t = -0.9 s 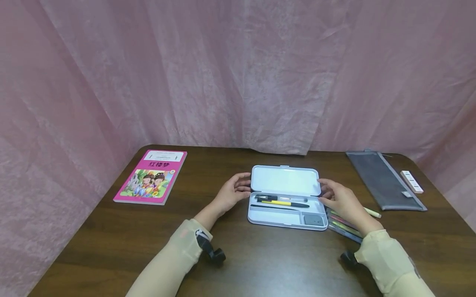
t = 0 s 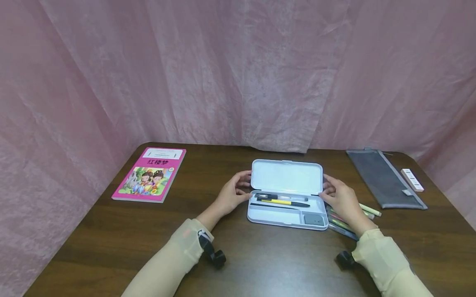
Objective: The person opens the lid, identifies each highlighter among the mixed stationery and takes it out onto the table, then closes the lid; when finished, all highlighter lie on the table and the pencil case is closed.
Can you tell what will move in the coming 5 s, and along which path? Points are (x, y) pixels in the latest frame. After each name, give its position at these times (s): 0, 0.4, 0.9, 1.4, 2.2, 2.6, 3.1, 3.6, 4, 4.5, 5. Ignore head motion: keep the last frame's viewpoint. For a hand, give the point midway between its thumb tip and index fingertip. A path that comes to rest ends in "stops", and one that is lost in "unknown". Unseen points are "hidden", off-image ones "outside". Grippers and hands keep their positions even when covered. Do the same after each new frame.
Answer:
pale blue hinged pencil case: (287, 195) (287, 195) (288, 195) (288, 196) (288, 202) (288, 204) (287, 207) stops
left hand: (250, 183) (249, 181) (250, 185) (250, 185) (249, 188) (250, 188) (250, 190) (249, 191) (252, 192) (261, 202) (259, 202)
right hand: (318, 185) (319, 185) (320, 184) (320, 177) (320, 169) (316, 177) (314, 186) (312, 198) (310, 205) (307, 210) (306, 210)

